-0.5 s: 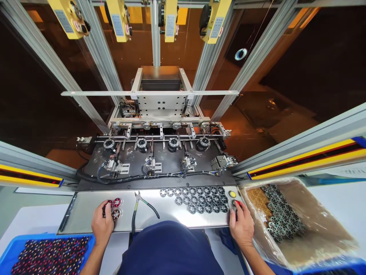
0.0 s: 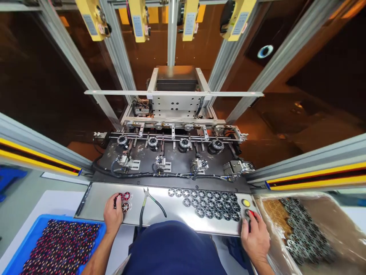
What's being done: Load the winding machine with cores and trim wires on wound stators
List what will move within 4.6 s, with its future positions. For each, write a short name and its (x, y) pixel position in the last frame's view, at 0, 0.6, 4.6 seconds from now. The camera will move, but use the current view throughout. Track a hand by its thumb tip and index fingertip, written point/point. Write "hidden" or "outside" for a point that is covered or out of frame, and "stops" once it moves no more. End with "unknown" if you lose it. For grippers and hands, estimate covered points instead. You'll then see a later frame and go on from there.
right hand: (243, 217)/(244, 209) (241, 217)/(243, 208) (216, 180)/(211, 168)

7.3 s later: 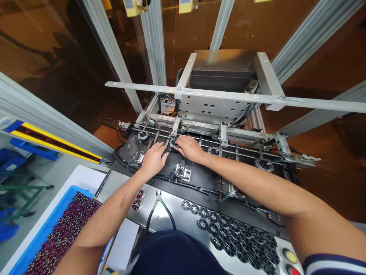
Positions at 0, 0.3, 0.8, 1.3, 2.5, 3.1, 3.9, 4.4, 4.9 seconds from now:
left hand: (166, 151)/(168, 146) (167, 149)/(170, 143) (173, 150)/(178, 143) (171, 154)/(177, 144) (215, 168)/(217, 156) (211, 170)/(220, 155) (248, 176)/(269, 168) stops
right hand: (175, 148)/(175, 146) (177, 147)/(177, 148) (179, 137)/(182, 136) (175, 139)/(179, 139) (218, 139)/(221, 137) (225, 151)/(228, 151) unknown

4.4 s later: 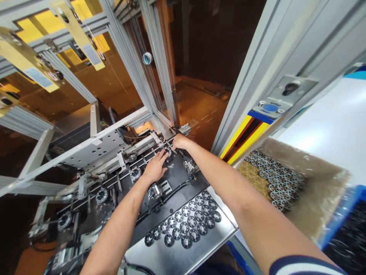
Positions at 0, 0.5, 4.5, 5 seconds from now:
left hand: (164, 169)/(168, 153) (165, 169)/(168, 153) outside outside

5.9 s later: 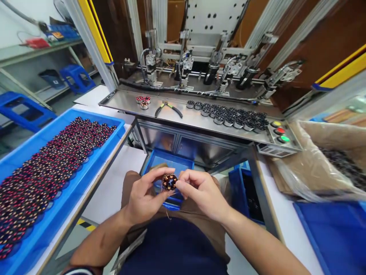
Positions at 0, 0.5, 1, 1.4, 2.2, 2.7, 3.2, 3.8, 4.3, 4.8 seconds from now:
copper-wound stator: (169, 182) (175, 182) (181, 169) (187, 184) (185, 181) (189, 187) (189, 190) (191, 196) (185, 195) (189, 193)
left hand: (171, 191)/(165, 170) (179, 192)/(171, 166) (184, 179)/(176, 152) (191, 194)/(184, 160) (185, 193)/(181, 161) (186, 196)/(189, 174) (184, 196)/(189, 176) (185, 189)/(192, 180) (187, 186)/(187, 183) (190, 209)/(188, 183)
right hand: (174, 179)/(184, 191) (197, 203)/(202, 209) (186, 205)/(185, 205) (194, 181)/(200, 195) (197, 179)/(203, 191) (200, 180)/(201, 191) (205, 196)/(202, 189) (196, 188)/(201, 199) (194, 190)/(200, 201) (199, 188)/(206, 200)

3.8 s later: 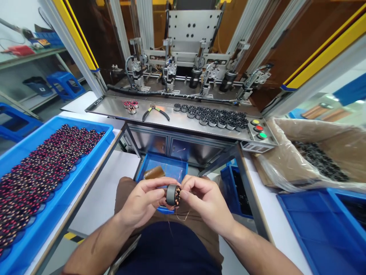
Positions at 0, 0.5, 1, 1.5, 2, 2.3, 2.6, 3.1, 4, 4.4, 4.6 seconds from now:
copper-wound stator: (173, 196) (168, 195) (172, 193) (171, 193) (167, 186) (168, 187) (170, 192) (168, 192) (176, 197) (176, 194) (177, 192)
left hand: (167, 189)/(175, 180) (170, 186)/(172, 184) (172, 209)/(172, 183) (175, 204)/(175, 183) (175, 197)/(170, 176) (176, 199)/(172, 177) (175, 200)/(175, 181) (172, 198)/(175, 181) (182, 215)/(184, 192) (187, 210)/(178, 183) (186, 210)/(174, 180)
right hand: (176, 188)/(184, 198) (176, 190)/(183, 200) (181, 187)/(188, 198) (184, 182)/(188, 192) (178, 192)/(180, 202) (177, 188)/(180, 197) (182, 191)/(181, 198) (181, 195)/(178, 201) (185, 207)/(181, 208) (189, 197)/(185, 199) (189, 192)/(185, 198)

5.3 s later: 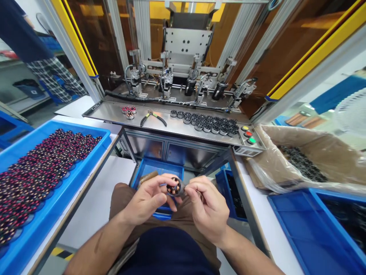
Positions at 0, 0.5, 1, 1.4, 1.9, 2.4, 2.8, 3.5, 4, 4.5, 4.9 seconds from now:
copper-wound stator: (175, 186) (177, 197) (177, 197) (176, 198) (173, 194) (164, 185) (171, 192) (170, 181) (170, 185) (171, 197) (174, 187)
left hand: (167, 198)/(175, 186) (177, 206)/(177, 194) (180, 209)/(175, 187) (178, 207)/(175, 188) (171, 213)/(169, 198) (168, 192)/(171, 182) (173, 200)/(172, 184) (169, 193)/(175, 181) (168, 189)/(182, 190) (170, 181)/(188, 204) (177, 209)/(172, 175)
right hand: (188, 185)/(185, 194) (188, 196)/(184, 201) (183, 187)/(183, 203) (182, 188)/(182, 202) (183, 184)/(183, 197) (181, 191)/(181, 181) (181, 193)/(178, 193) (182, 181)/(180, 189) (184, 181)/(182, 193) (184, 183)/(183, 195) (188, 178)/(187, 190)

